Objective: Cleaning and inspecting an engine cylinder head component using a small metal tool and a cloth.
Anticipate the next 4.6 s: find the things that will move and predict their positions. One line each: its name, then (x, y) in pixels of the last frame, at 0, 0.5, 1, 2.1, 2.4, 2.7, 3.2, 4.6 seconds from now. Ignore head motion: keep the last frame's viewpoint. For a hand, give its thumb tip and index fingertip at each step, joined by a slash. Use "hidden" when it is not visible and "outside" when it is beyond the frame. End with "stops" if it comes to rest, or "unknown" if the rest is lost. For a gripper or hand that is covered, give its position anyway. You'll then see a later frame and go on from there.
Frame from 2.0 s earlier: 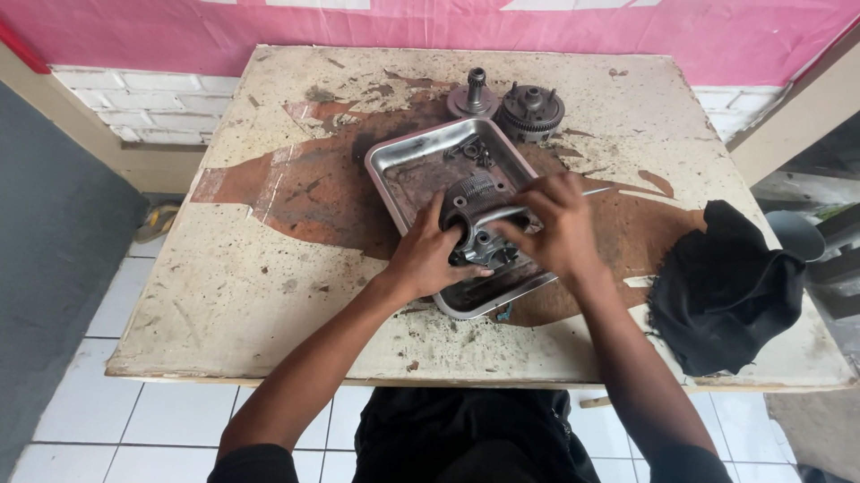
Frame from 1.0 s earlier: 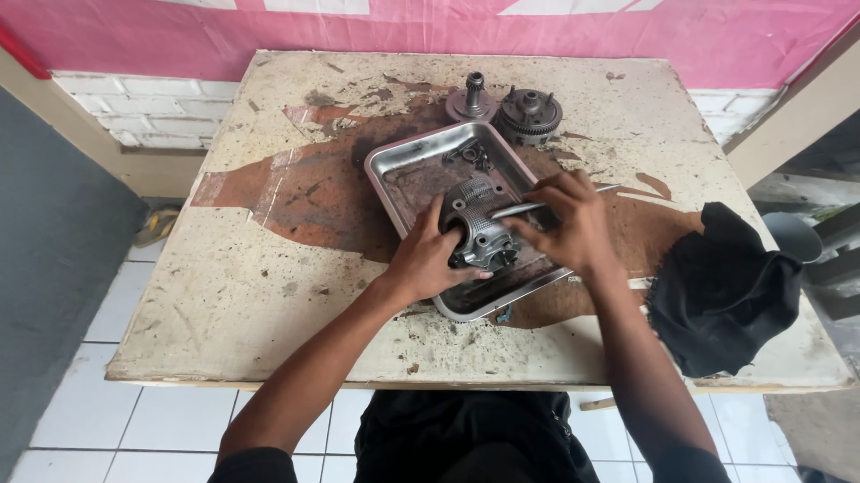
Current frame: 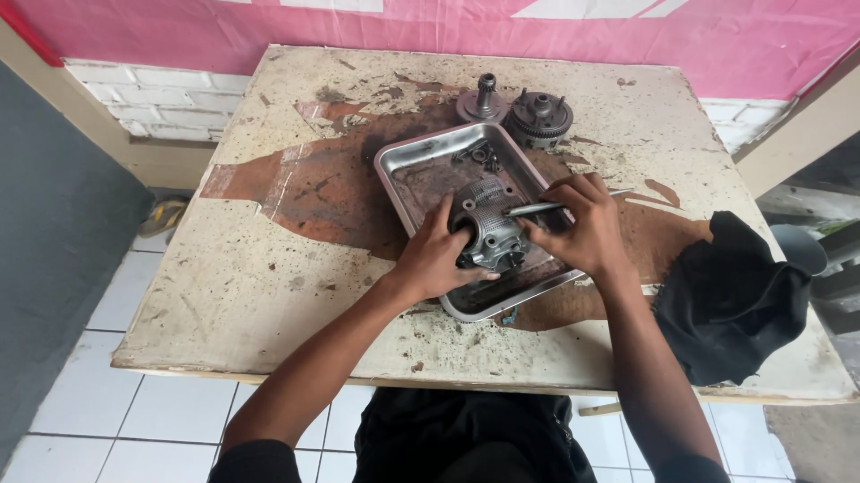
slim metal hand tool: (564, 203) (570, 202) (580, 201) (564, 207) (545, 212) (533, 217) (526, 223) (578, 198)
right hand: (519, 223)/(543, 203) (522, 224)/(547, 202) (532, 219)/(557, 201) (511, 232)/(537, 210) (501, 237)/(526, 214) (482, 245)/(510, 221) (476, 253)/(499, 229) (525, 219)/(554, 201)

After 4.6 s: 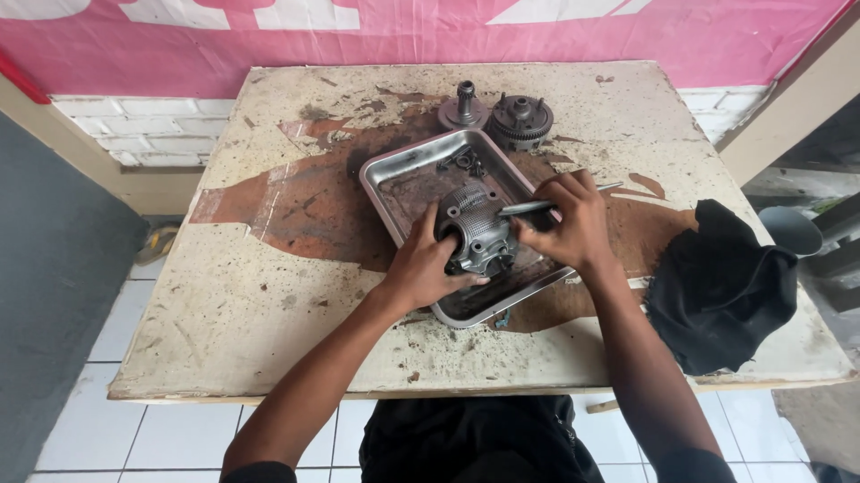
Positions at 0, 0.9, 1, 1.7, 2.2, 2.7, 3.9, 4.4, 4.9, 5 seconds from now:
slim metal hand tool: (559, 200) (516, 219) (538, 209) (550, 207) (553, 204) (552, 205) (520, 222) (525, 219) (527, 217) (509, 223)
right hand: (508, 224)/(535, 204) (471, 248)/(496, 224) (490, 238)/(513, 214) (499, 231)/(526, 210) (500, 225)/(527, 208) (502, 227)/(528, 209) (474, 249)/(495, 225) (477, 245)/(497, 225) (482, 241)/(500, 222) (465, 248)/(485, 228)

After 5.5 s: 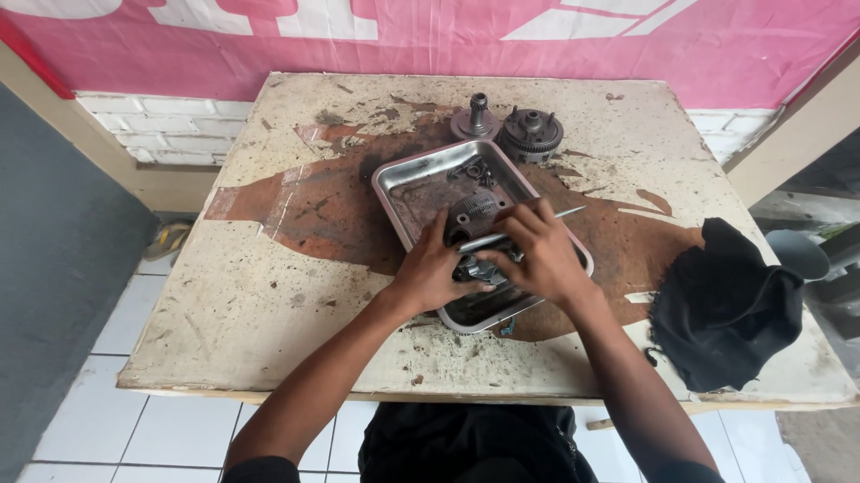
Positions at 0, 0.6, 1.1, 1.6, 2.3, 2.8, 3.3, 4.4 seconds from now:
slim metal hand tool: (520, 229) (520, 230) (512, 233) (513, 230) (542, 221) (532, 222) stops
left hand: (494, 282)/(471, 239) (494, 281)/(468, 243) (493, 278)/(469, 237) (494, 276)/(464, 219) (494, 285)/(468, 244) stops
right hand: (478, 255)/(493, 235) (475, 257)/(494, 235) (469, 262)/(489, 241) (468, 259)/(489, 239) (497, 246)/(517, 226) (489, 251)/(507, 230) (482, 256)/(502, 231) (489, 252)/(502, 235)

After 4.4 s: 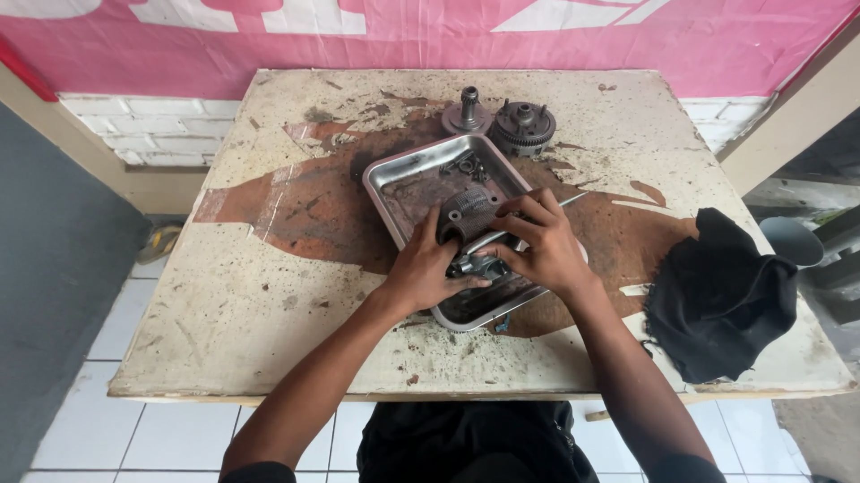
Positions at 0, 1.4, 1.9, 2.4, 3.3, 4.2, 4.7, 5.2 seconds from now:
slim metal hand tool: (523, 223) (546, 218) (561, 208) (563, 206) (518, 227) (513, 230) (532, 220) (537, 217)
right hand: (481, 249)/(495, 231) (496, 243)/(511, 223) (509, 232)/(527, 215) (516, 227)/(535, 209) (473, 256)/(487, 235) (464, 257)/(479, 236) (481, 246)/(497, 225) (485, 242)/(502, 224)

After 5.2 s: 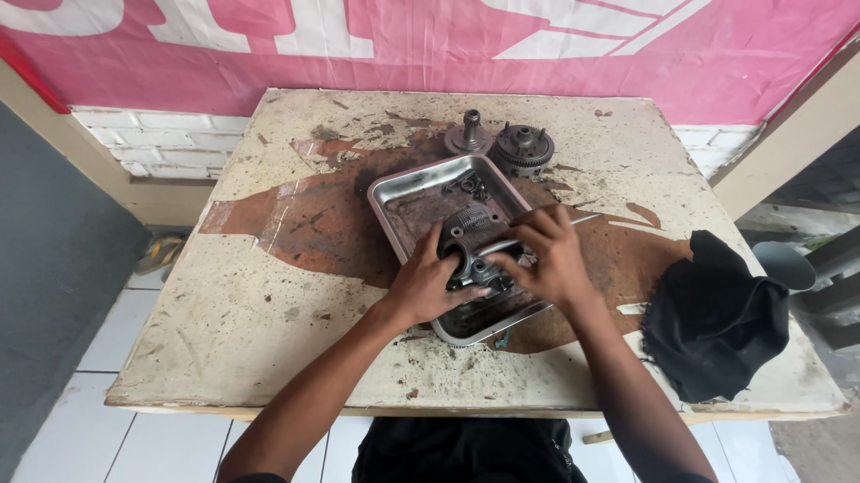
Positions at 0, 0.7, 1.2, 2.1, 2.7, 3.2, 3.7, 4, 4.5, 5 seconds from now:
slim metal hand tool: (536, 235) (501, 246) (506, 245) (543, 233) (525, 240) (547, 232) (557, 224) (537, 232) (519, 237) (510, 242)
left hand: (488, 285)/(464, 253) (486, 285)/(464, 253) (487, 282)/(463, 251) (489, 285)/(463, 256) (489, 284)/(463, 254) (489, 285)/(463, 256) (487, 286)/(463, 256) (489, 283)/(462, 255) (492, 281)/(466, 251) (489, 279)/(457, 232)
right hand: (485, 258)/(502, 240) (454, 274)/(469, 252) (454, 273)/(470, 250) (495, 255)/(509, 236) (478, 264)/(493, 245) (499, 251)/(519, 235) (508, 244)/(530, 229) (490, 255)/(509, 240) (475, 265)/(494, 244) (461, 268)/(481, 246)

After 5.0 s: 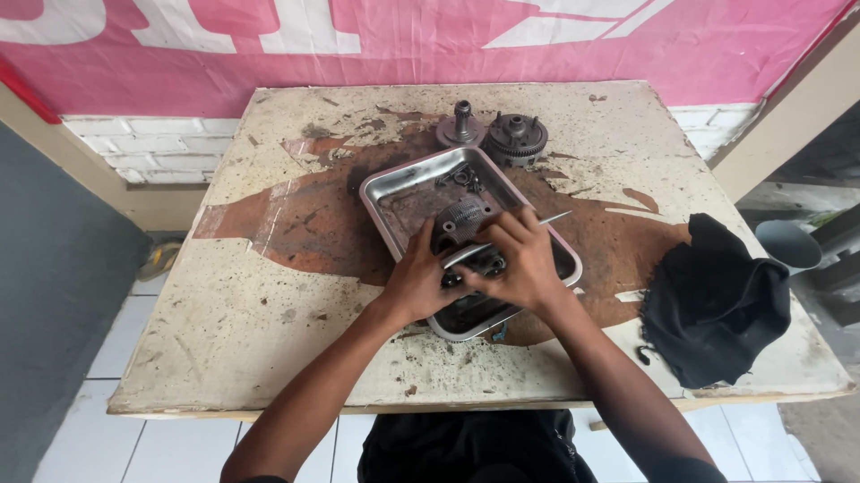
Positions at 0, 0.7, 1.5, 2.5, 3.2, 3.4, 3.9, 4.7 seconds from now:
slim metal hand tool: (505, 237) (537, 228) (552, 221) (564, 217) (555, 225) (513, 242) (516, 236) (554, 221)
left hand: (486, 276)/(453, 229) (483, 279)/(455, 254) stops
right hand: (457, 265)/(477, 242) (488, 253)/(510, 234) (500, 251)/(523, 228) (508, 242)/(535, 223) (500, 245)/(527, 229) (466, 267)/(488, 249) (468, 264)/(488, 245) (504, 246)/(524, 228)

